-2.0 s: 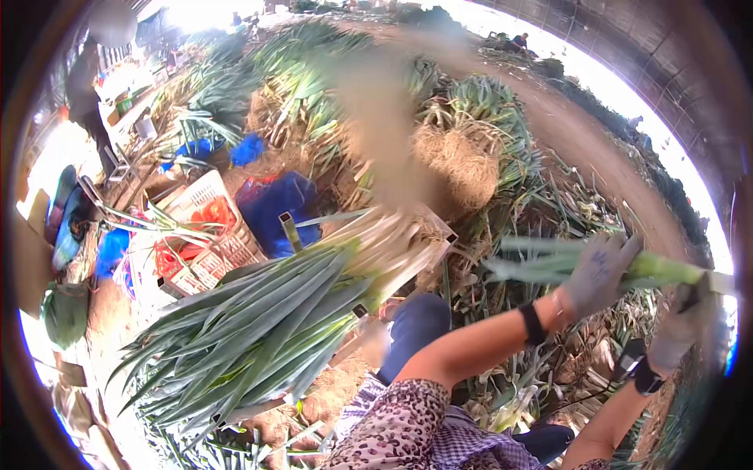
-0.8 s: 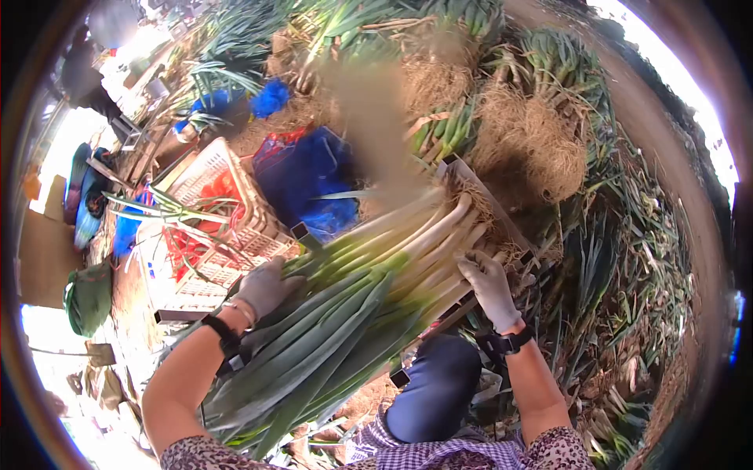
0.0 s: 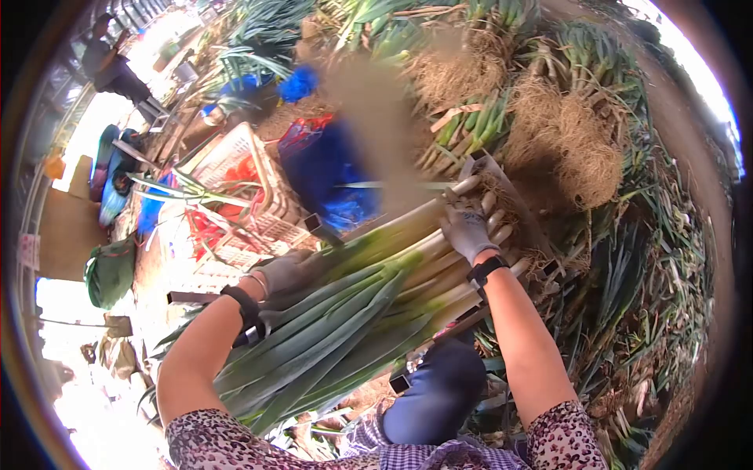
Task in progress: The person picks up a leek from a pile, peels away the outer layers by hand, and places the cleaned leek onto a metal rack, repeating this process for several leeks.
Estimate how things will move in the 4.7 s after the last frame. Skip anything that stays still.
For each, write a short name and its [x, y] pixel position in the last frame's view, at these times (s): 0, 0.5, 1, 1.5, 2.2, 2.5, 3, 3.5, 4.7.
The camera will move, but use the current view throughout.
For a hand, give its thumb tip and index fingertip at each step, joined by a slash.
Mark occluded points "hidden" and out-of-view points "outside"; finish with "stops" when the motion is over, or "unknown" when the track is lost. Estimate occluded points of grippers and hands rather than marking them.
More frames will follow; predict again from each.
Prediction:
leek with thick stalk and bushy roots: hidden hidden hidden hidden [572, 253] [580, 254] [621, 317] [646, 376] [590, 351]
left hand: [316, 262]/[308, 259] [167, 327]/[156, 330] [590, 360]/[603, 333] [602, 353]/[601, 345] [605, 357]/[603, 345] [606, 362]/[604, 350] [602, 369]/[600, 357] [635, 390]/[640, 379] [556, 380]/[559, 374]
right hand: [444, 218]/[440, 195] [446, 217]/[441, 195] [565, 344]/[561, 335] [558, 291]/[559, 290] [554, 274]/[549, 276] [564, 274]/[557, 277] [603, 356]/[596, 350] [616, 419]/[616, 409] [570, 375]/[571, 373]

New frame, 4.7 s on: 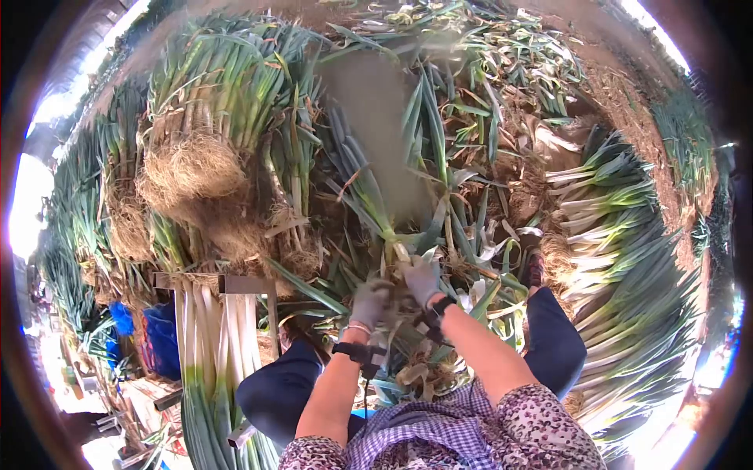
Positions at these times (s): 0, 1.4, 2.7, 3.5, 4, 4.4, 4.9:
leek with thick stalk and bushy roots: [386, 233] [288, 288] [244, 275] [211, 276] [209, 272] [220, 281] [228, 275]
left hand: [388, 292]/[389, 282] [271, 343]/[260, 308] [241, 311]/[244, 294] [216, 299]/[213, 290] [203, 288]/[205, 281] [205, 280]/[214, 278] [206, 273]/[219, 272]
right hand: [398, 270]/[402, 264] [468, 328]/[462, 317] [368, 351]/[359, 325] [346, 354]/[350, 337] [365, 362]/[367, 340] [412, 361]/[415, 357] [354, 341]/[350, 322]

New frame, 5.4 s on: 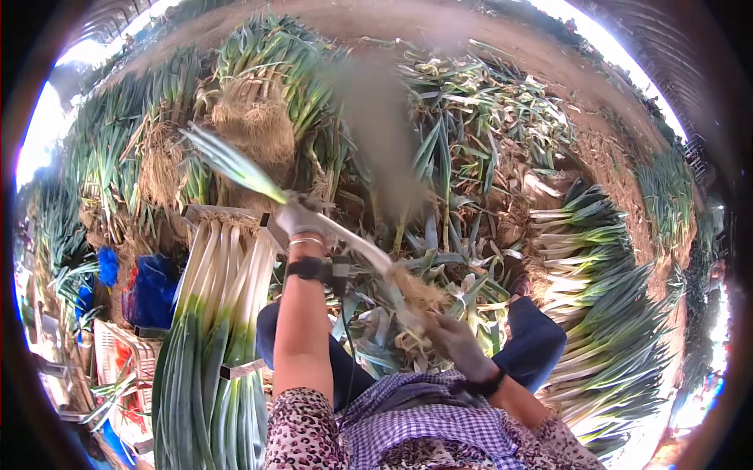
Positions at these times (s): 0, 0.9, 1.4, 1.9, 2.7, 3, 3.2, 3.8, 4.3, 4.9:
leek with thick stalk and bushy roots: [288, 202] [299, 186] [311, 214] [354, 205] [208, 210] [178, 329] [184, 309] hidden hidden hidden
leek with long green leaves: hidden hidden hidden hidden hidden hidden hidden [454, 201] [446, 201] [439, 210]
left hand: [287, 187]/[294, 193] [304, 178]/[311, 175] [328, 201]/[328, 207] [368, 201]/[380, 196] [215, 230]/[187, 215] [172, 342]/[159, 340] [181, 326]/[177, 331] [185, 279]/[184, 273] [413, 256]/[416, 246] [396, 236]/[399, 238]
right hand: [429, 327]/[426, 336] [539, 242]/[535, 234] [405, 305]/[401, 294] [465, 296]/[469, 269] [488, 249]/[484, 224] [442, 277]/[435, 272] [414, 280]/[406, 276] [444, 251]/[442, 249] [438, 240]/[440, 241] [462, 292]/[443, 282]

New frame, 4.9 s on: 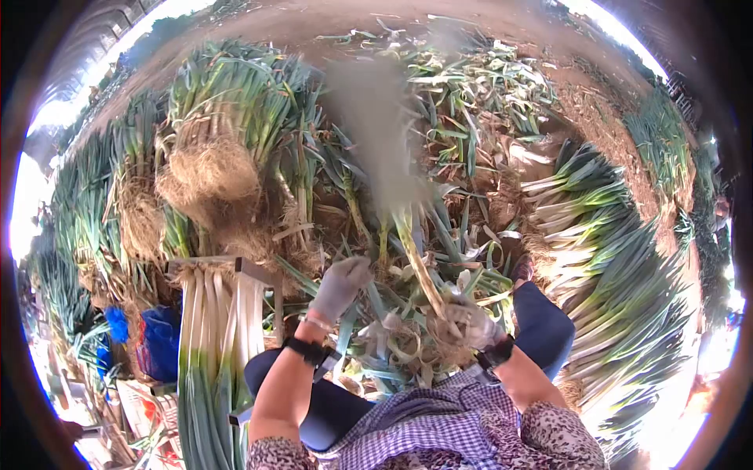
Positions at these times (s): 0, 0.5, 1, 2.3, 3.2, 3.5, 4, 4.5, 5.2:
leek with long green leaves: [404, 229] [331, 270] [288, 255] [282, 276] [268, 265] [260, 254] [240, 265] [239, 247] [286, 250]
leek with yellowish stalk: [384, 241] hidden hidden hidden hidden hidden hidden [387, 234] [346, 259]
left hand: [365, 263]/[371, 261] [312, 256]/[316, 246] [268, 248]/[288, 238] [256, 265]/[289, 232] [240, 248]/[263, 233] [257, 239]/[265, 240] [229, 242]/[240, 238] [248, 233]/[246, 219] [306, 242]/[304, 235]
right hand: [445, 313]/[425, 302] [349, 294]/[353, 267] [403, 320]/[407, 309] [416, 270]/[420, 264] [379, 338]/[377, 329] [390, 324]/[388, 329] [355, 344]/[350, 329] [383, 251]/[389, 246] [365, 315]/[359, 284]

